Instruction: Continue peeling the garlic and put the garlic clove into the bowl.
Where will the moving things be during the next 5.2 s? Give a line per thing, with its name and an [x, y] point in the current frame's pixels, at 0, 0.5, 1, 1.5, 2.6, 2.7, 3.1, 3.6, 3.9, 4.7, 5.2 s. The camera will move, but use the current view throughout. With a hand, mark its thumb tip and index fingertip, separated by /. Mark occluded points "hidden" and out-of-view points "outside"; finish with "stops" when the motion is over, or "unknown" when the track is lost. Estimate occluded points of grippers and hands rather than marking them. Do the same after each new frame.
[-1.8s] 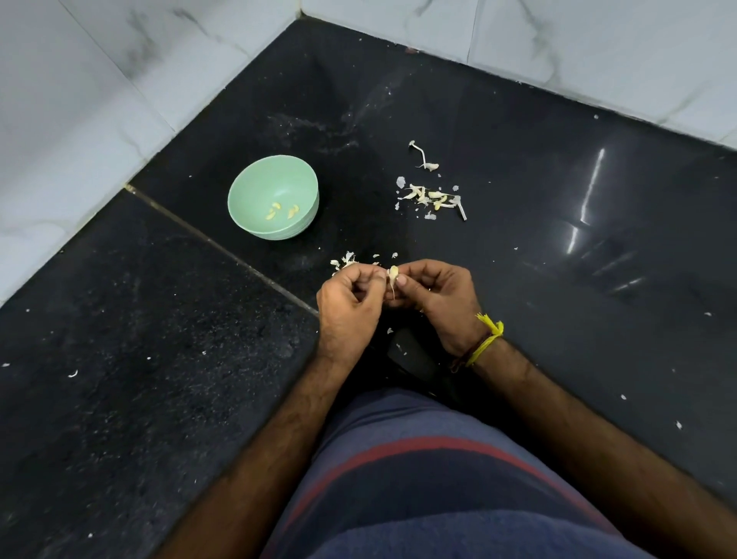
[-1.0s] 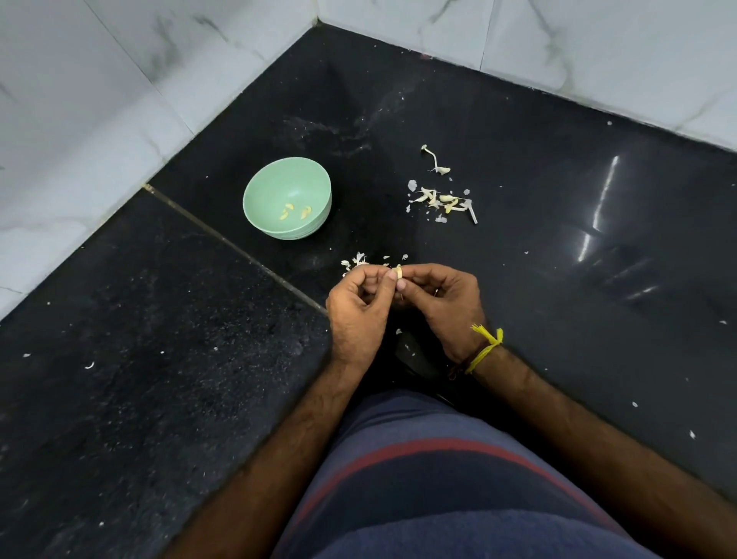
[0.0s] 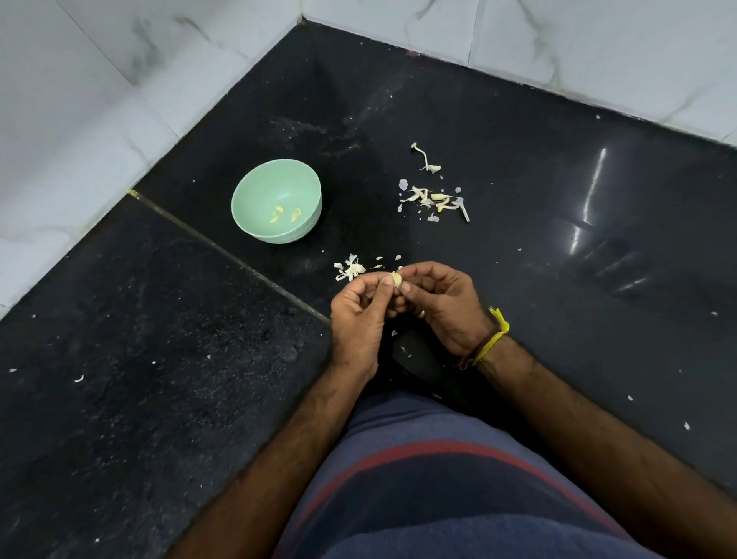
left hand: [389, 283]/[395, 282] [386, 276]/[387, 279] [388, 281]/[385, 285] [384, 276]/[379, 272] [395, 292]/[401, 293] [391, 290]/[397, 289] [388, 288]/[391, 290] [392, 288]/[390, 291] [371, 280]/[373, 296] [390, 278]/[388, 272] [388, 280]/[390, 278]
right hand: [400, 288]/[397, 276] [395, 282]/[392, 275] [396, 276]/[392, 275] [410, 272]/[400, 265] [400, 281]/[395, 287] [401, 278]/[394, 282] [397, 279]/[395, 283] [397, 281]/[388, 283] [405, 274]/[392, 278] [398, 284]/[401, 267] [393, 286]/[395, 278]

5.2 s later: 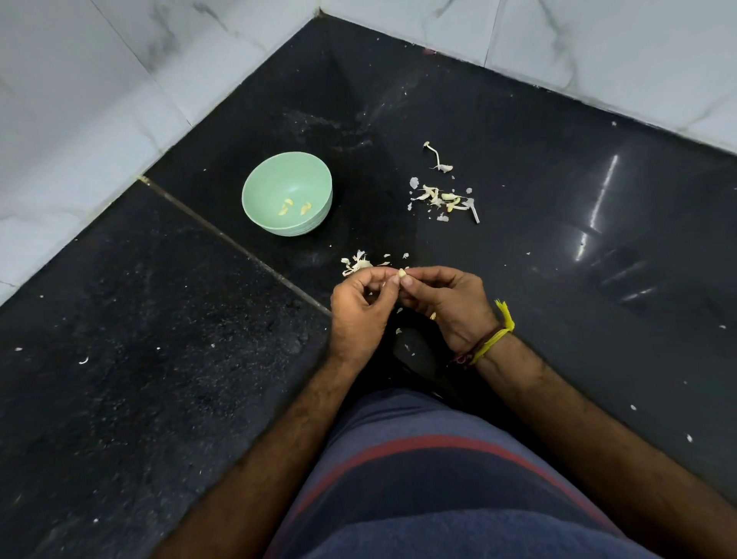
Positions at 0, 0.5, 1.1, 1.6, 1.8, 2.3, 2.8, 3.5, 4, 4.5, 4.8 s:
small garlic clove: [402, 273] [405, 276] [398, 277] [392, 280] [399, 281] [410, 274] [390, 241] [297, 197] stops
left hand: [396, 278]/[398, 276] [398, 281]/[401, 277] [397, 281]/[396, 285] [394, 283]/[395, 287] [399, 285]/[399, 289] [384, 273]/[383, 295] [362, 271]/[358, 267] [360, 272]/[357, 269] [352, 265]/[355, 258] [384, 253]/[377, 265] [378, 261]/[382, 260]
right hand: [400, 283]/[403, 276] [407, 286]/[406, 279] [402, 283]/[398, 274] [395, 292]/[391, 275] [395, 293]/[396, 276] [406, 282]/[410, 273] [384, 235]/[381, 233] [302, 154]/[297, 161] [395, 231]/[388, 225] [459, 189]/[454, 191] [450, 185]/[449, 187]

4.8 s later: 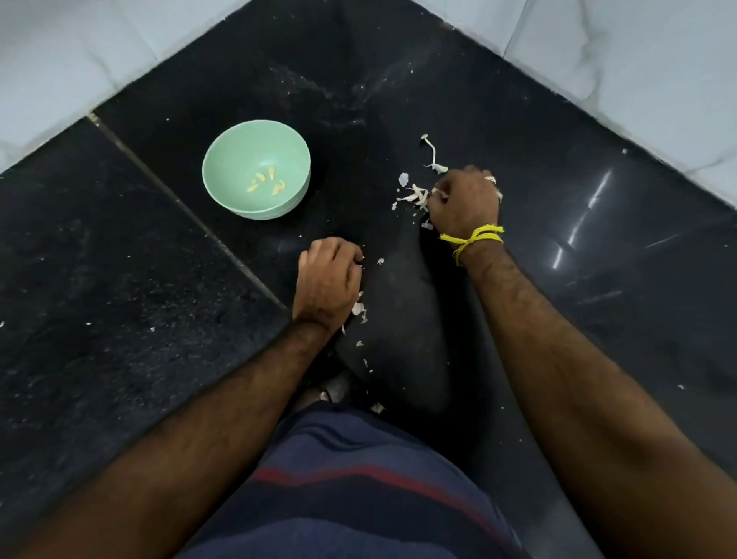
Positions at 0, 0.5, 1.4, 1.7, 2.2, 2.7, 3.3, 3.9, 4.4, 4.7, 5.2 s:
pale garlic clove: [442, 195] [398, 244] [382, 294] hidden hidden hidden hidden [390, 295] [395, 304] [388, 317] [360, 305]
left hand: [350, 264]/[355, 262] [358, 259]/[356, 258] [350, 278]/[350, 272] [344, 279]/[349, 272] [340, 282]/[348, 271] [342, 287]/[352, 276] [350, 285]/[352, 275] [379, 300]/[382, 289] [381, 306]/[385, 304] [374, 313]/[381, 318] [349, 310]/[355, 314]
right hand: [441, 191]/[440, 191] [400, 246]/[395, 249] [387, 294]/[386, 294] [384, 293]/[390, 284] [381, 296]/[386, 278] [373, 299]/[380, 293] [370, 292]/[370, 281] [392, 289]/[393, 292] [396, 295]/[396, 304] [389, 302]/[387, 317] [368, 300]/[367, 296]

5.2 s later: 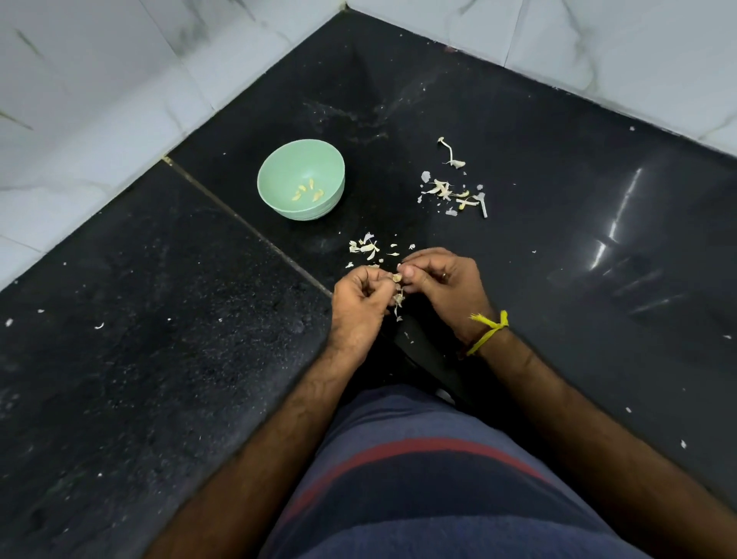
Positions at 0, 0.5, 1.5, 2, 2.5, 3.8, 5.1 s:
pale garlic clove: [397, 278] [405, 273] [409, 260] [404, 266] stops
left hand: [388, 282]/[393, 285] [391, 281]/[394, 285] [403, 263]/[401, 259] [397, 274]/[398, 275] [393, 274]/[397, 271] [395, 284]/[398, 281] [393, 274]/[394, 273]

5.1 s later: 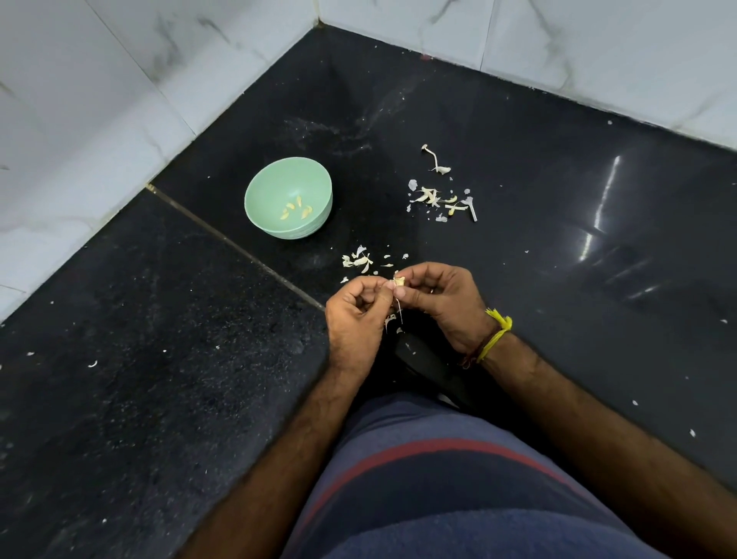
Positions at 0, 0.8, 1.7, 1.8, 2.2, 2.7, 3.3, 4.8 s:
left hand: [389, 287]/[391, 286] [392, 287]/[395, 286] [384, 284]/[391, 289] [384, 284]/[390, 291] [387, 281]/[392, 287] [382, 279]/[389, 283] [399, 291]/[394, 284] [395, 290]/[387, 267]
right hand: [396, 292]/[395, 280] [398, 291]/[396, 277] [394, 294]/[396, 280] [394, 294]/[395, 282] [395, 292]/[401, 285] [404, 291]/[405, 275] [412, 286]/[408, 277] [400, 294]/[399, 283]

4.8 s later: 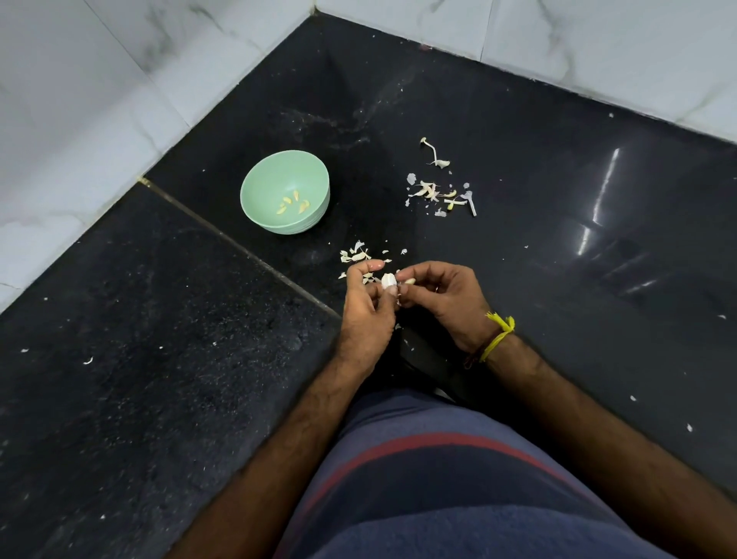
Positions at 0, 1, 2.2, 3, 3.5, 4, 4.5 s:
left hand: [394, 286]/[385, 262] [387, 265]/[393, 262] [399, 276]/[403, 273] [399, 275]/[402, 265] [399, 274]/[399, 259] [398, 276]/[397, 270] [397, 280]/[397, 272]
right hand: [398, 290]/[398, 279] [410, 276]/[407, 262] [407, 285]/[408, 271] [415, 276]/[408, 263] [413, 288]/[404, 271] [405, 282]/[402, 272] [401, 283]/[401, 274]

